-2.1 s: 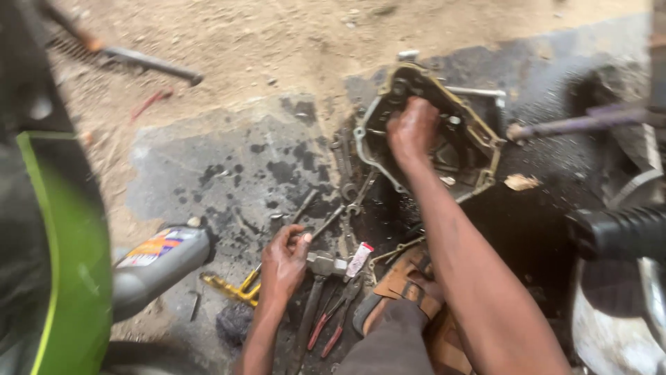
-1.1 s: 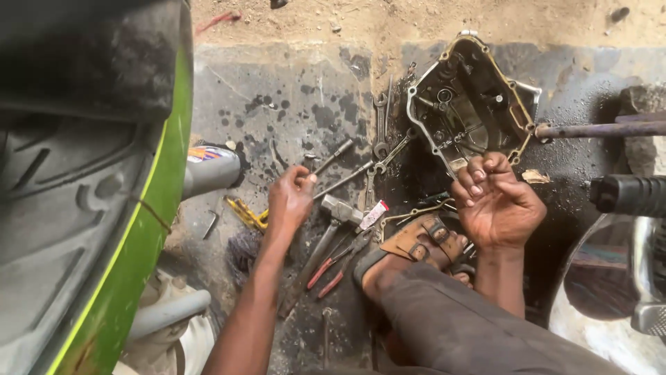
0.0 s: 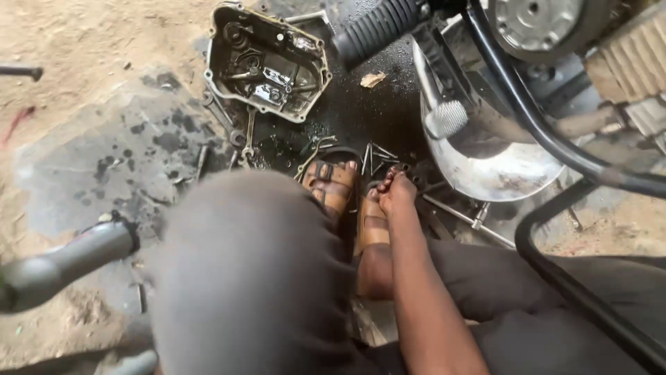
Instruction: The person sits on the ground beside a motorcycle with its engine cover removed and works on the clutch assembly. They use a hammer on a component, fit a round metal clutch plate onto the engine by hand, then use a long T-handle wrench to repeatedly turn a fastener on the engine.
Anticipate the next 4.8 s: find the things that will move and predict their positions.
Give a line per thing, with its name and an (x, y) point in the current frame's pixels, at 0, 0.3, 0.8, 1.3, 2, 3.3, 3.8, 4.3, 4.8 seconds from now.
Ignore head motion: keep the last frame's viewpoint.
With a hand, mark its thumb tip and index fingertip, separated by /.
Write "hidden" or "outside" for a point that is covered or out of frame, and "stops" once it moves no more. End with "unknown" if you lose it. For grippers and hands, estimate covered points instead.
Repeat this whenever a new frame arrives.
yellow T-handle wrench: (215, 197) (215, 197) (215, 197) (207, 198) (195, 241) (275, 203) (296, 201) (321, 180) (362, 176)
flat dark metal bar: (179, 214) (179, 214) (179, 214) (179, 214) (209, 215) (227, 211) stops
left hand: (261, 183)/(256, 175) (243, 183)/(241, 177) (201, 223)/(189, 217) (202, 234)/(192, 229) (172, 275)/(168, 271) (138, 258)/(168, 253) (204, 265)/(204, 249) (206, 248)/(217, 228) (221, 241)/(232, 221)
right hand: (400, 166)/(392, 169) (384, 172)/(381, 174) (318, 137)/(320, 142) (334, 138)/(342, 140) (378, 169)/(387, 167) (432, 75)/(423, 82) (407, 86)/(402, 88) (434, 86)/(424, 92) (572, 60)/(545, 52)

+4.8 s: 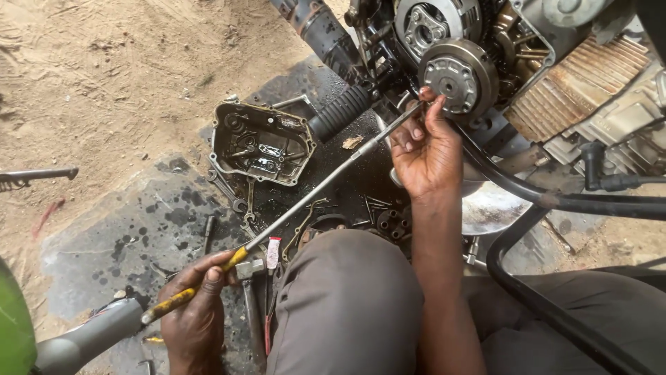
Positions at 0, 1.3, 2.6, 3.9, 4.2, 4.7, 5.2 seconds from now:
yellow T-handle wrench: (307, 198) (326, 185) (321, 179) (328, 170) (318, 180) stops
left hand: (217, 270)/(226, 254) (243, 251)/(247, 236) (192, 266)/(190, 255) (197, 270)/(201, 245) (183, 256)/(187, 250) (227, 282)/(241, 270) (211, 235)/(248, 246)
right hand: (444, 96)/(426, 94) (463, 85)/(446, 76) (374, 131)/(354, 157) (389, 134)/(370, 155) (394, 130)/(374, 153) (393, 128)/(371, 149) (390, 130)/(369, 149)

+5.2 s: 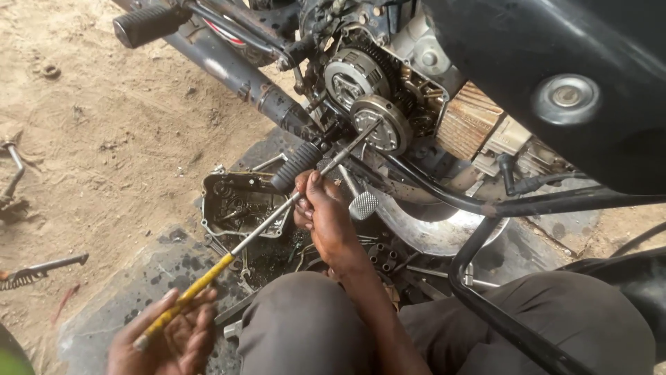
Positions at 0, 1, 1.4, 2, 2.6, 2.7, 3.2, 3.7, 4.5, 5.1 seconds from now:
yellow T-handle wrench: (271, 220) (259, 241) (262, 250) (261, 250) (261, 254) (261, 257) (279, 244) (288, 231) (289, 235) (287, 237)
left hand: (182, 284)/(217, 290) (159, 324)/(181, 316) (158, 328)/(184, 315) (163, 328)/(182, 317) (171, 341)/(184, 320) (180, 340)/(189, 318) (210, 318)/(217, 300) (224, 302)/(234, 289) (204, 313)/(215, 315) (228, 311)/(225, 297)
right hand: (317, 173)/(302, 191) (362, 174)/(354, 156) (364, 169)/(363, 160) (364, 170)/(363, 164) (365, 168)/(365, 163) (366, 168)/(366, 163) (366, 151)/(359, 151) (367, 142)/(357, 141) (313, 196)/(303, 211) (316, 193)/(306, 207)

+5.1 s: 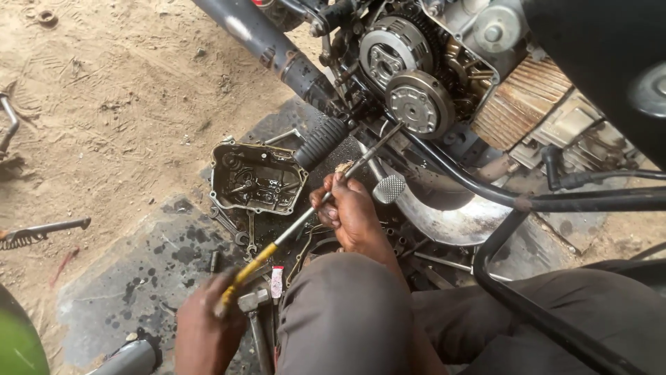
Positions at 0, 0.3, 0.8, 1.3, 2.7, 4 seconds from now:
yellow T-handle wrench: (307, 216) (311, 209) (311, 214) (311, 218) (303, 202) (235, 175)
left hand: (243, 288)/(239, 273) (231, 293)/(231, 286) (226, 290)/(256, 304) (247, 293)/(239, 281) (251, 262)/(248, 256) (277, 161)/(297, 165)
right hand: (340, 172)/(329, 186) (340, 168)/(331, 181) (344, 170)/(335, 183) (342, 170)/(332, 184) (357, 140)/(340, 155) (447, 203)/(450, 202)

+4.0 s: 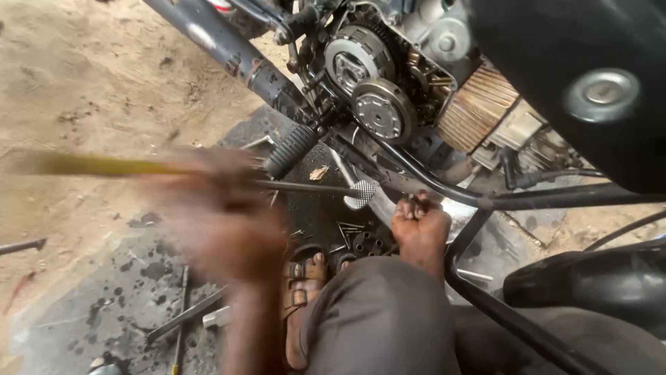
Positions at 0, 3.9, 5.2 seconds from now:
yellow T-handle wrench: (213, 178) (324, 171) (189, 228)
left hand: (254, 163)/(274, 166) (335, 164)/(353, 172) (2, 270)/(61, 298)
right hand: (424, 197)/(427, 196) outside/(662, 262) (354, 146)/(348, 152)

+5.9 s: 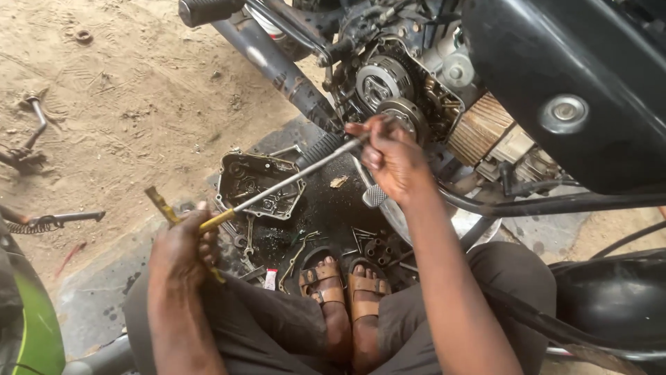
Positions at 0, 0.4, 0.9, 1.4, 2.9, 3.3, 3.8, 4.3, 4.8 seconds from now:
yellow T-handle wrench: (273, 189) (265, 179) (271, 184) (270, 186) (275, 176) (291, 180) stops
left hand: (203, 209)/(218, 217) (155, 198)/(185, 220) (147, 194)/(179, 221) (154, 194)/(183, 220) (182, 186)/(205, 211) (205, 198)/(221, 218) (214, 209)/(204, 208) (204, 234)/(208, 235) (209, 263)/(217, 241)
right hand: (371, 128)/(374, 129) (372, 148)/(371, 137) (391, 124)/(388, 124) (385, 124)/(382, 122) (375, 121)/(373, 115) (380, 117)/(374, 115) (292, 166)/(277, 169) (290, 170)/(276, 175) (267, 183)/(251, 190)

